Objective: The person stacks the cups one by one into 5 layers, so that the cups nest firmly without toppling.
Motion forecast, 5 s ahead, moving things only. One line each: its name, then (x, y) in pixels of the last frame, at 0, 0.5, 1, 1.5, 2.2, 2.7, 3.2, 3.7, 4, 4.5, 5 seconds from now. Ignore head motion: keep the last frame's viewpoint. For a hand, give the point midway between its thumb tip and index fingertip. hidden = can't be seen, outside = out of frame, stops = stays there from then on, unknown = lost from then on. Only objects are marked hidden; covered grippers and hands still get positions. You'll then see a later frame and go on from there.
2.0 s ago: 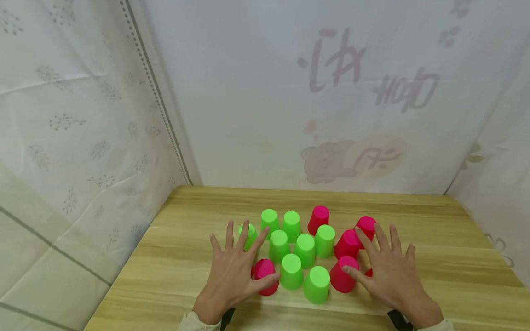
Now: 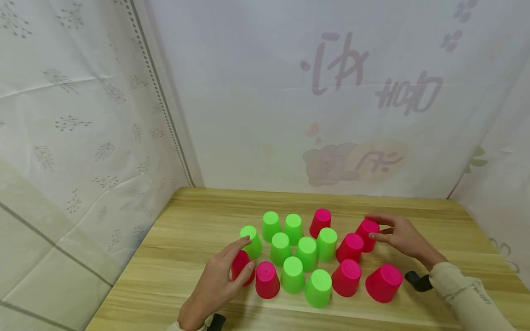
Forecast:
pink plastic cup: (368, 234) (367, 233) (363, 229) (357, 214) (345, 201) (339, 198) stops
pink plastic cup: (242, 267) (242, 267) (242, 267) (242, 267) (242, 267) (242, 267) (242, 266) (243, 268) (243, 268) (246, 262) (256, 227)
left hand: (245, 253) (243, 254) (240, 253) (240, 255) (236, 257) (236, 260) (237, 261) (237, 263) (238, 263) (243, 259) (252, 222)
right hand: (362, 228) (360, 227) (358, 223) (351, 206) (339, 193) (333, 190) (332, 188) (332, 188) (335, 186) (354, 183) (368, 206)

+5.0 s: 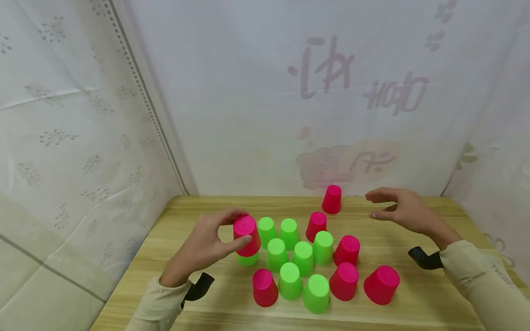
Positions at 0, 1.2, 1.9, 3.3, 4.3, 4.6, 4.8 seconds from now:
pink plastic cup: (246, 235) (302, 195) (302, 202) (309, 204) stops
pink plastic cup: (382, 285) (382, 285) (382, 285) (382, 285) (379, 275) (377, 261) (376, 246)
left hand: (243, 229) (301, 187) (300, 195) (291, 186) (249, 197) (241, 209) (239, 218)
right hand: (361, 208) (374, 263) (370, 266) (373, 273) (376, 268) (374, 253) (373, 240)

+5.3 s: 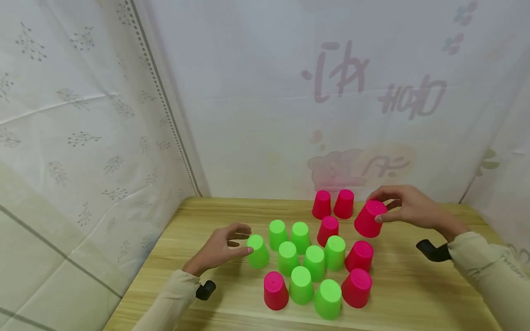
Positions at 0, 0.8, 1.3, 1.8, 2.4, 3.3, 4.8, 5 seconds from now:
pink plastic cup: (370, 218) (321, 200) (306, 201) (302, 207) stops
green plastic cup: (258, 251) (258, 251) (258, 251) (259, 251) (260, 251) (251, 225) (284, 208) (284, 208)
left hand: (245, 241) (244, 250) (246, 249) (249, 248) (250, 248) (241, 220) (276, 204) (276, 204)
right hand: (366, 213) (315, 190) (299, 193) (293, 200) (294, 199) (324, 194) (361, 254) (360, 252)

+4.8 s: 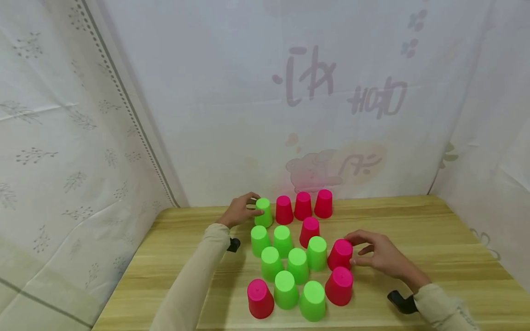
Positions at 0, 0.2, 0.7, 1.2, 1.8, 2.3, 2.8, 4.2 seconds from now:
pink plastic cup: (340, 254) (341, 253) (340, 253) (346, 239) (348, 211) (345, 206) stops
left hand: (256, 208) (256, 208) (252, 206) (238, 220) (245, 275) (254, 296) (253, 298) (256, 293)
right hand: (340, 252) (339, 250) (336, 249) (343, 231) (345, 202) (342, 198) (341, 198) (357, 203)

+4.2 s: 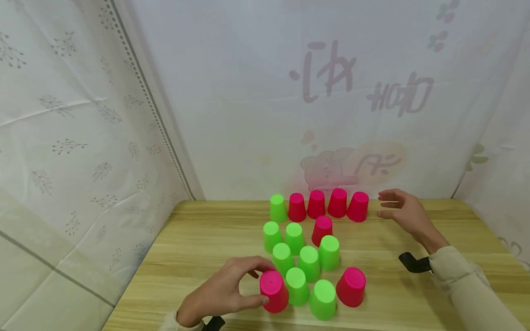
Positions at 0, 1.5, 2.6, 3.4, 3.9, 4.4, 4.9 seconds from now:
pink plastic cup: (273, 291) (277, 220) (278, 196) (284, 191) stops
left hand: (267, 287) (269, 214) (270, 189) (276, 183) stops
right hand: (372, 204) (349, 277) stops

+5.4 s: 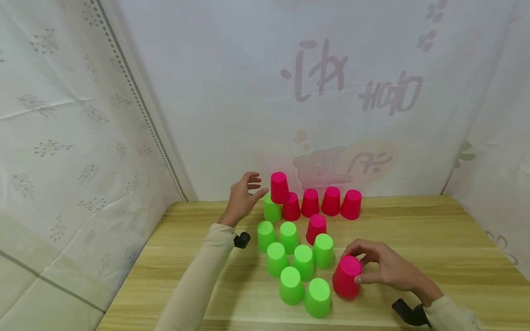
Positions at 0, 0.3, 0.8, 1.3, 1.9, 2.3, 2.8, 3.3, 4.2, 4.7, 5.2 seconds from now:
pink plastic cup: (347, 277) (346, 271) (346, 254) (333, 226) (311, 200) (305, 187) (302, 185) stops
green plastic cup: (267, 235) (267, 235) (267, 235) (267, 235) (265, 237) (266, 237) (266, 236) (264, 236) (261, 220) (281, 206) (310, 186)
left hand: (257, 183) (252, 196) (257, 220) (260, 228) (261, 232) (261, 233) (261, 234) (259, 232) (257, 213) (278, 199) (305, 180)
right hand: (343, 269) (343, 262) (344, 246) (331, 219) (306, 190) (299, 179) (296, 177) (294, 176) (320, 178) (327, 209) (328, 235)

